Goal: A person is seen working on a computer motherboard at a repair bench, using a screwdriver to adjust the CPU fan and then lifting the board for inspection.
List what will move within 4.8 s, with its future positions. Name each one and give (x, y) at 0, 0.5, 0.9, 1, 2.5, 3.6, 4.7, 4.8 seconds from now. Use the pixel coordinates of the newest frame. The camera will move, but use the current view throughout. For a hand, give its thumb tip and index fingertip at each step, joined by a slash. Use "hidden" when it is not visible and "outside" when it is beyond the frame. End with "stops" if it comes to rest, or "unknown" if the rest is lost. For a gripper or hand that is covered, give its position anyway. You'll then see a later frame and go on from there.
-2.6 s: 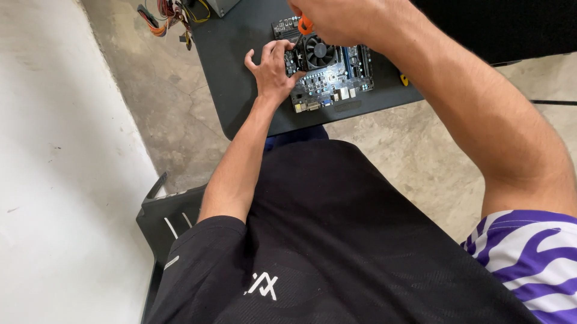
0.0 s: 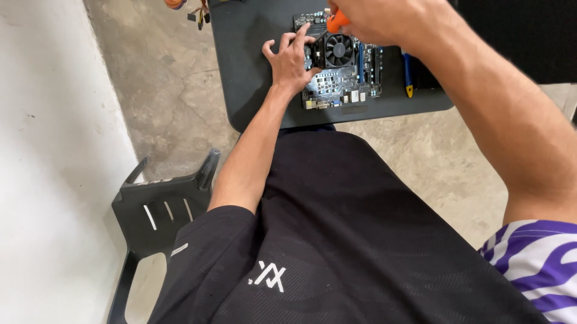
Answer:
right hand: (346, 30)/(343, 13) (315, 9)/(361, 11) unknown

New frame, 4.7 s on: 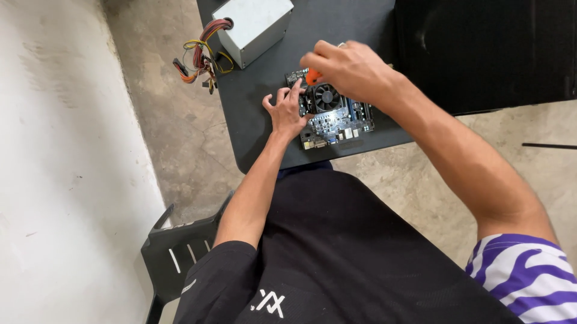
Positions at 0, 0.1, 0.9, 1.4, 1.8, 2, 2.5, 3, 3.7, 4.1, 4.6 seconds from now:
orange-handled screwdriver: (312, 77) (315, 70) (314, 149) (326, 131) (331, 84) (330, 82) (330, 79) (329, 76) (323, 82) (317, 79) (320, 70)
left hand: (311, 115)/(299, 80) (311, 116)/(298, 80) (306, 104)/(310, 86) (309, 111)/(306, 87) (314, 113)/(298, 78) (313, 112)/(298, 78) (312, 114)/(297, 76) (311, 114)/(298, 77) (315, 112)/(305, 87) stops
right hand: (325, 68)/(309, 65) (300, 81)/(332, 62) (305, 136)/(306, 129) (333, 151)/(331, 135) (342, 88)/(344, 78) (340, 83)/(341, 74) (340, 80)/(338, 69) (340, 77)/(339, 68) (338, 80)/(324, 85) (334, 70)/(319, 82) (310, 70)/(330, 53)

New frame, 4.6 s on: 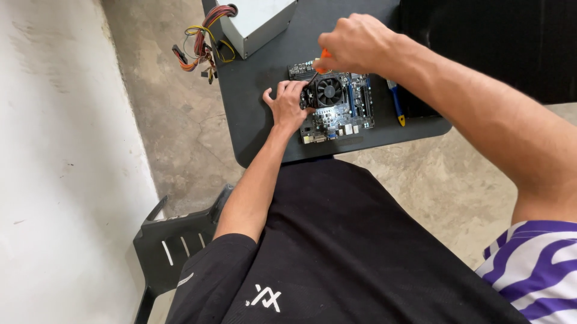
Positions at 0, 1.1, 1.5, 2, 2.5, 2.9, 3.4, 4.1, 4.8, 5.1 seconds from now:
orange-handled screwdriver: (323, 65) (321, 68) (321, 69) (338, 68) (358, 67) (376, 65) (384, 116) (405, 89) (377, 123) (370, 132)
small screw: hidden hidden hidden hidden hidden hidden hidden (369, 3) (300, 68) (295, 86)
left hand: (314, 109)/(306, 84) (313, 110)/(305, 84) (311, 110)/(307, 83) (311, 110)/(305, 81) (310, 104)/(299, 97) (308, 111)/(308, 72) outside (366, 12)/(363, 12) (300, 70)/(300, 65) (295, 89)/(295, 84)
right hand: (313, 65)/(333, 49) (297, 68)/(322, 65) (321, 66)/(341, 66) (331, 70)/(330, 71) (313, 70)/(311, 80) (384, 78)/(400, 70) (400, 131)/(397, 127) (425, 109)/(423, 101) (402, 136)/(397, 126) (395, 144)/(389, 135)

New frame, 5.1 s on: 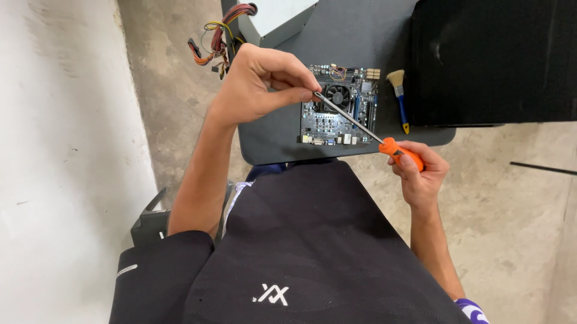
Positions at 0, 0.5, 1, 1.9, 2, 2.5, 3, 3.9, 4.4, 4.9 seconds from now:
orange-handled screwdriver: (379, 140) (400, 133) (342, 95) (337, 96) (337, 96) (334, 96) (336, 94) stops
small screw: (315, 93) (325, 107) (322, 104) (321, 104) (321, 104) hidden hidden hidden hidden hidden
left hand: (315, 95)/(315, 90) (323, 108)/(334, 84) (315, 105)/(323, 80) (314, 105)/(319, 85) (314, 105)/(319, 85) (314, 107)/(321, 88) (323, 103)/(323, 106) (331, 107)/(332, 100) (330, 100)/(338, 93) (332, 99)/(340, 90)
right hand: (402, 154)/(396, 144) (421, 139)/(420, 133) (346, 90)/(361, 94) (341, 91)/(349, 99) (341, 91)/(349, 99) (347, 94)/(338, 80) (345, 92)/(340, 79) (329, 87)/(348, 85) unknown

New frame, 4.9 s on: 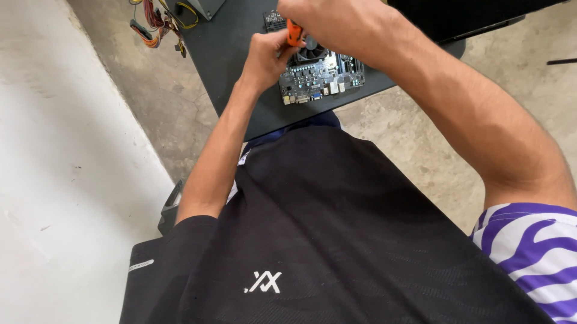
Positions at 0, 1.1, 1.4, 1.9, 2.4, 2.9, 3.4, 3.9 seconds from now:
orange-handled screwdriver: (294, 37) (299, 40) (293, 42) hidden hidden hidden (306, 27) (388, 38)
left hand: (299, 47)/(305, 34) (295, 46)/(303, 28) (297, 47)/(291, 50) (292, 50)/(288, 50) (304, 70)/(298, 32) (311, 63)/(300, 35) (305, 66)/(303, 17) (299, 66)/(295, 10)
right hand: (320, 6)/(316, 21) (321, 15)/(319, 29) (307, 28)/(305, 31) (290, 45)/(304, 37) (297, 49)/(292, 39) (297, 34)/(300, 37) (311, 24)/(327, 20) (396, 67)/(402, 61)

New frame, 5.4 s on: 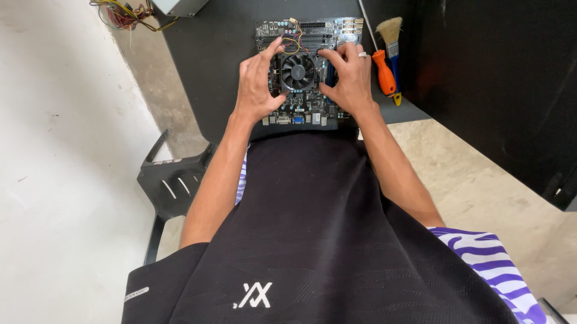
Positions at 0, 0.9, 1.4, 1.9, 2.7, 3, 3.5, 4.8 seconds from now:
orange-handled screwdriver: (377, 51) (377, 51) hidden hidden (378, 40) (381, 73) (394, 156) (349, 78)
small screw: hidden hidden hidden hidden (300, 103) (294, 74) (314, 100) (315, 54)
left hand: (287, 92)/(277, 40) (281, 92)/(270, 49) (274, 91)/(267, 55) (260, 92)/(250, 73) (299, 107)/(294, 94) (292, 81)/(283, 66) (315, 97)/(317, 91) (300, 50)/(325, 45)
right hand: (321, 84)/(321, 52) (329, 35)/(327, 19) unknown

